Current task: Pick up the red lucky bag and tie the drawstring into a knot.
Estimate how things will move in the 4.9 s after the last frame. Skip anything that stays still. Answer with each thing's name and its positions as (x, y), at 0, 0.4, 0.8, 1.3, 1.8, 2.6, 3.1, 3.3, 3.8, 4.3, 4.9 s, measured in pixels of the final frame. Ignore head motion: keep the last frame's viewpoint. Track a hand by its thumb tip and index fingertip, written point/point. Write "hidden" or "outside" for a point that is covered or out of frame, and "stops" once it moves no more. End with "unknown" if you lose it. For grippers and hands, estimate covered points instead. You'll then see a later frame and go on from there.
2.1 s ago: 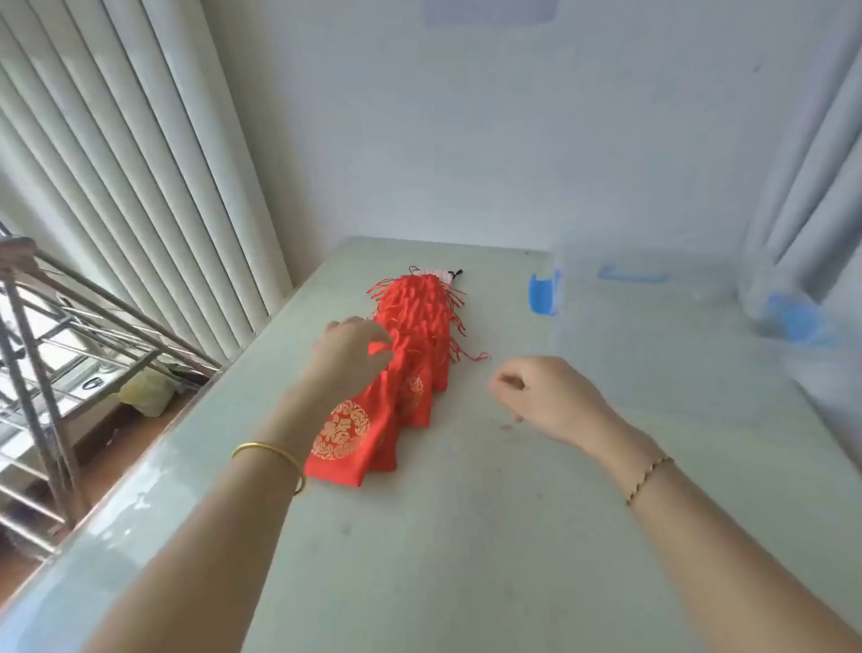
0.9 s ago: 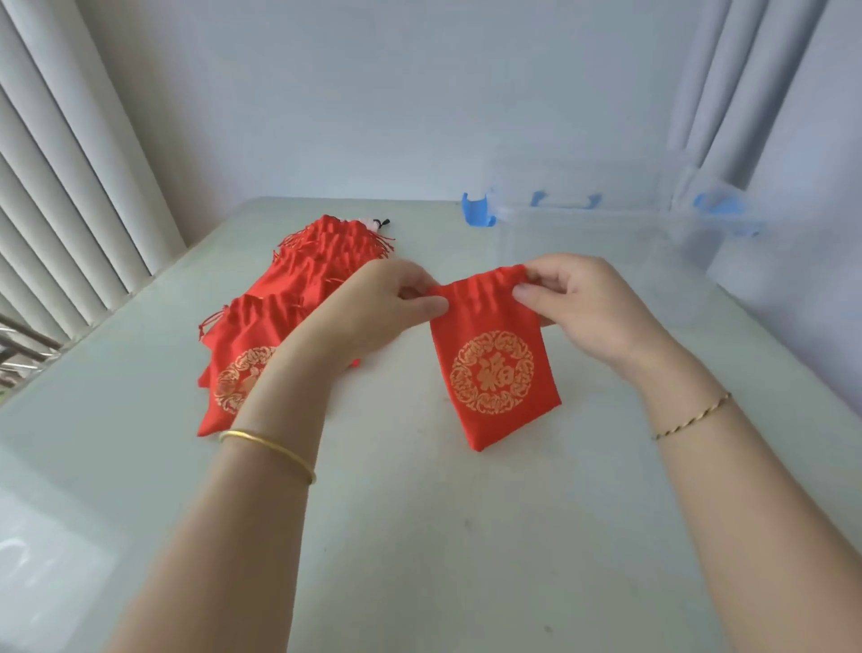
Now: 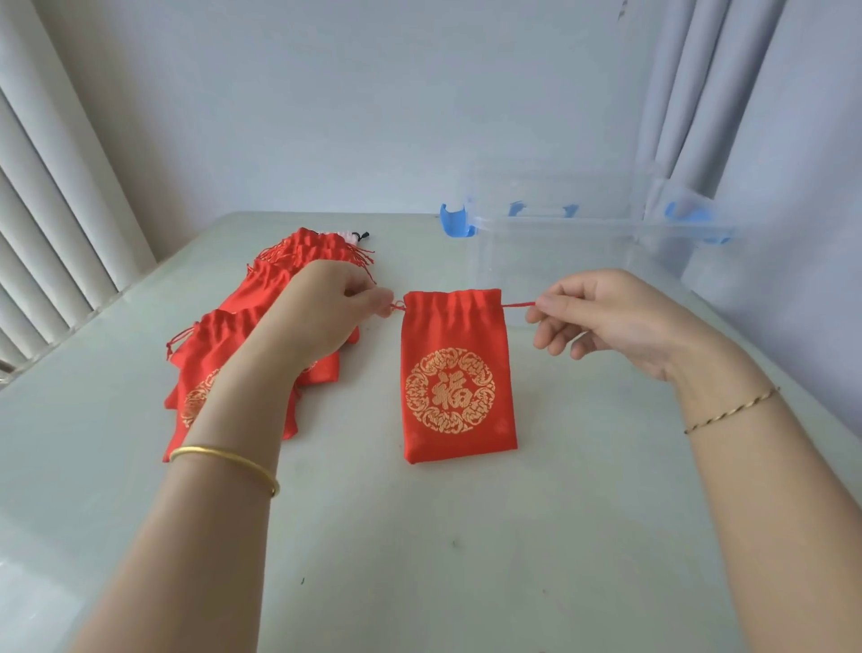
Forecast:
red drawstring bag with gold emblem: (455, 377) (468, 327) (451, 340) (438, 396) (455, 392) (470, 405) (466, 383) (466, 375) (451, 337) (456, 373) (458, 368)
left hand: (388, 287)/(384, 311) (381, 253)/(376, 280) (354, 179)/(358, 217) (506, 261)/(501, 276) (481, 233)/(493, 249) (473, 252)/(502, 225) (472, 246)/(490, 229) (454, 237)/(473, 233) (387, 245)/(407, 270) (496, 296)/(493, 307) (469, 272)/(478, 292)
right hand: (534, 297)/(532, 322) (568, 258)/(577, 283) (592, 212)/(583, 241) (507, 175)/(484, 230) (493, 231)/(487, 270) (489, 243)/(466, 262) (484, 255)/(480, 272) (512, 234)/(506, 271) (549, 246)/(559, 273) (511, 208)/(506, 246) (488, 294)/(483, 284)

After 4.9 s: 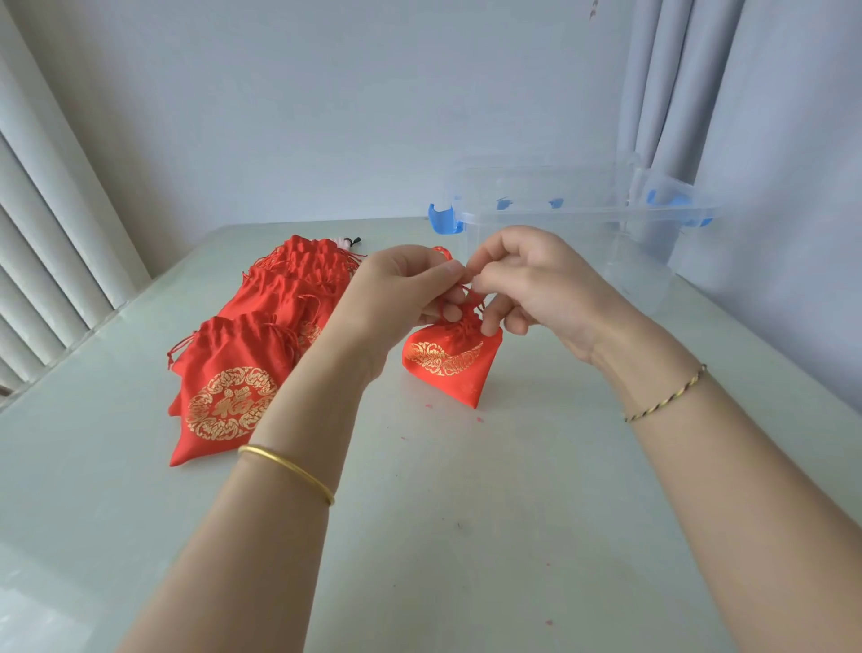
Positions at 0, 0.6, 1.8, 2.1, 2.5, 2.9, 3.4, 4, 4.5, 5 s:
red drawstring bag with gold emblem: (453, 357) (449, 355) (475, 335) (475, 336) (474, 335) (484, 343) (482, 292) (535, 140) (476, 234) (477, 238)
left hand: (459, 265)/(468, 282) (444, 267)/(448, 280) (470, 270)/(468, 255) (473, 267)/(469, 243) (462, 264)/(462, 264) (432, 271)/(439, 279) (484, 216)/(487, 220) (463, 132)/(480, 126) (432, 187)/(451, 177) (421, 185)/(426, 169)
right hand: (478, 285)/(473, 276) (443, 291)/(452, 279) (472, 269)/(496, 278) (472, 269)/(495, 277) (472, 269)/(484, 276) (501, 282)/(506, 278) (504, 253)/(502, 244) (529, 120)/(531, 111) (484, 226)/(476, 221) (525, 200)/(509, 197)

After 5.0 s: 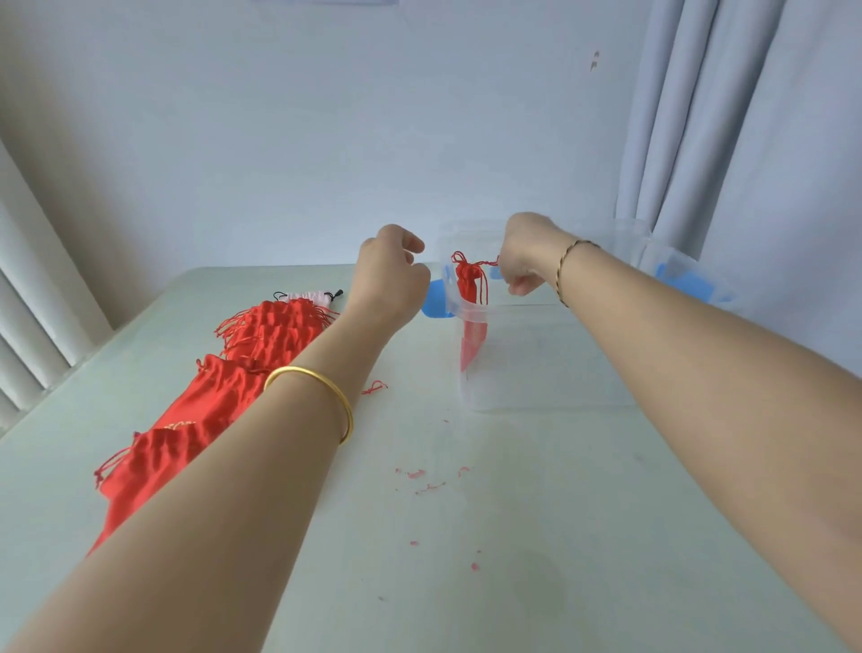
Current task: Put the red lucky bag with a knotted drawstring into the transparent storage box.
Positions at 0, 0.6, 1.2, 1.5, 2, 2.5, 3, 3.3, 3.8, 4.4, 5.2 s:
red drawstring bag with gold emblem: (143, 471) (170, 534) (160, 618) (393, 611) (470, 510) (470, 494) (470, 496) (461, 477) (456, 617) (450, 595) outside
left hand: (408, 261)/(415, 241) (202, 429)/(194, 395) (248, 457)/(235, 450) (408, 444)/(399, 434) (421, 413)/(428, 411) (385, 407)/(393, 405) (356, 378)/(368, 410) (315, 372)/(307, 403) (457, 383)/(487, 388) (467, 388)/(483, 403) (460, 411)/(499, 365)
right hand: (525, 274)/(508, 272) (353, 427)/(322, 436) (294, 467)/(290, 441) (432, 462)/(421, 449) (511, 427)/(506, 422) (535, 400)/(541, 431) (568, 373)/(559, 411) (610, 360)/(617, 382) (541, 319)/(518, 375) (483, 373)/(470, 418) (469, 418)/(454, 447)

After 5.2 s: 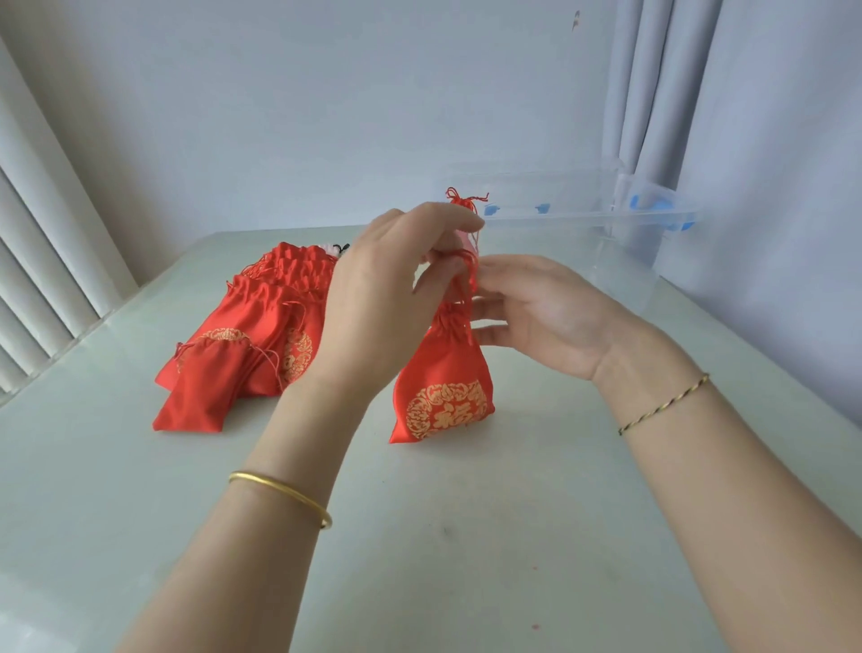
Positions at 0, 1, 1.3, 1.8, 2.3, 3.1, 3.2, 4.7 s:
red drawstring bag with gold emblem: (443, 382) (456, 365) (452, 378) (447, 376) (445, 374) (451, 368) (451, 366) (515, 234)
left hand: (445, 259)/(473, 219) (397, 235)/(410, 265) (475, 286)/(473, 296) (448, 273)/(451, 280) (433, 272)/(438, 279) (454, 281)/(454, 270) (452, 281)/(450, 270) (426, 193)/(443, 184)
right hand: (454, 271)/(442, 291) (513, 250)/(529, 279) (497, 202)/(496, 235) (470, 279)/(470, 270) (443, 292)/(442, 286) (454, 282)/(474, 288) (452, 283)/(469, 289) (511, 200)/(507, 198)

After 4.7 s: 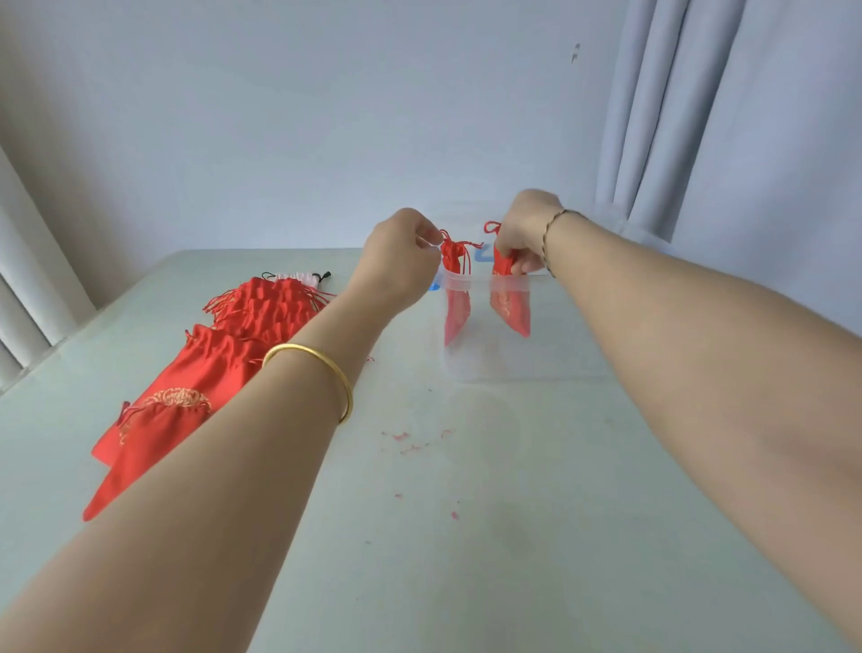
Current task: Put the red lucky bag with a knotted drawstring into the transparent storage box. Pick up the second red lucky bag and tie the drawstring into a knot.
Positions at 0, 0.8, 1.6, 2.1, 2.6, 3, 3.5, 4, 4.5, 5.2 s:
red drawstring bag with gold emblem: (510, 289) (468, 323) stops
small plain red drawstring bag: (146, 447) (146, 447) (191, 457) (419, 439) (409, 445) (409, 443) (413, 444) (404, 428) (415, 451) (428, 485)
left hand: (416, 244)/(435, 233) (328, 309)/(342, 289) (180, 392)/(190, 387) (396, 405)/(401, 393) (357, 401)/(378, 395) (342, 389)/(333, 401) (313, 377)/(304, 415) (280, 337)/(284, 380) (318, 309)/(333, 337) (431, 359)/(454, 384)
right hand: (507, 248)/(503, 247) (441, 203)/(419, 184) (288, 428)/(292, 400) (426, 404)/(422, 397) (468, 407)/(469, 415) (493, 370)/(502, 398) (517, 347)/(532, 383) (516, 360)/(519, 373) (547, 306)/(535, 329) (442, 357)/(426, 386)

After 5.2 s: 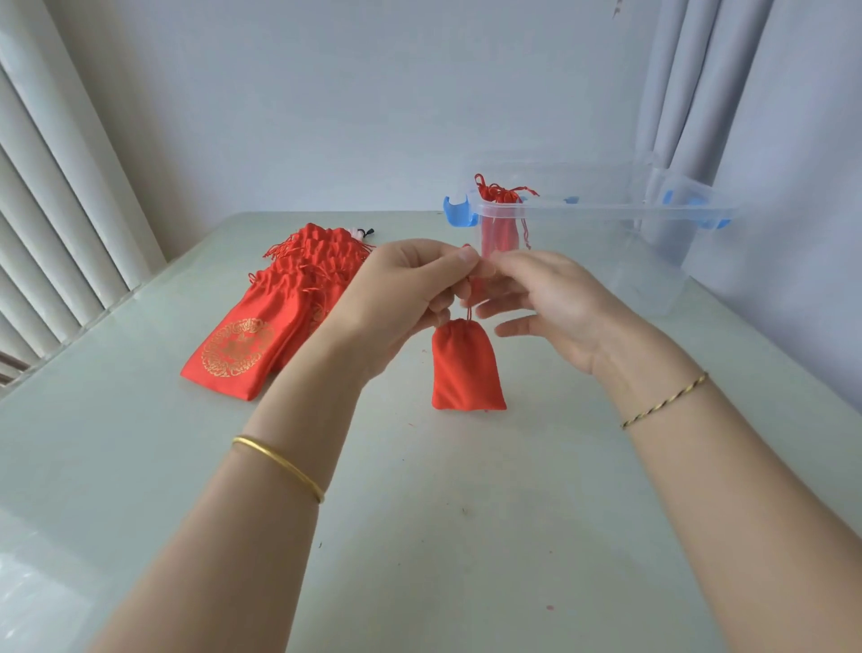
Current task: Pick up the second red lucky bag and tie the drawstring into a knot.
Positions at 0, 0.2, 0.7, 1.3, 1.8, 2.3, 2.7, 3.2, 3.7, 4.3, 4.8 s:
small plain red drawstring bag: (466, 366) (469, 358) (438, 348) (453, 377) (453, 364) (448, 339) (447, 358) (454, 359) (454, 355) (455, 353) (463, 347)
left hand: (472, 255)/(491, 275) (465, 247)/(486, 264) (445, 260)/(456, 257) (459, 277)/(489, 247) (440, 266)/(452, 269) (397, 278)/(406, 281) (466, 301)/(466, 309) (460, 294)/(470, 312) (442, 289)/(444, 296) (413, 276)/(419, 253) (464, 291)/(467, 282)
right hand: (481, 261)/(466, 285) (475, 251)/(477, 283) (474, 260)/(491, 293) (464, 285)/(447, 292) (500, 255)/(508, 287) (510, 306)/(527, 317) (518, 224)/(523, 257) (484, 304)/(470, 298) (447, 308)/(453, 299) (466, 300)/(461, 308) (467, 296)/(473, 301)

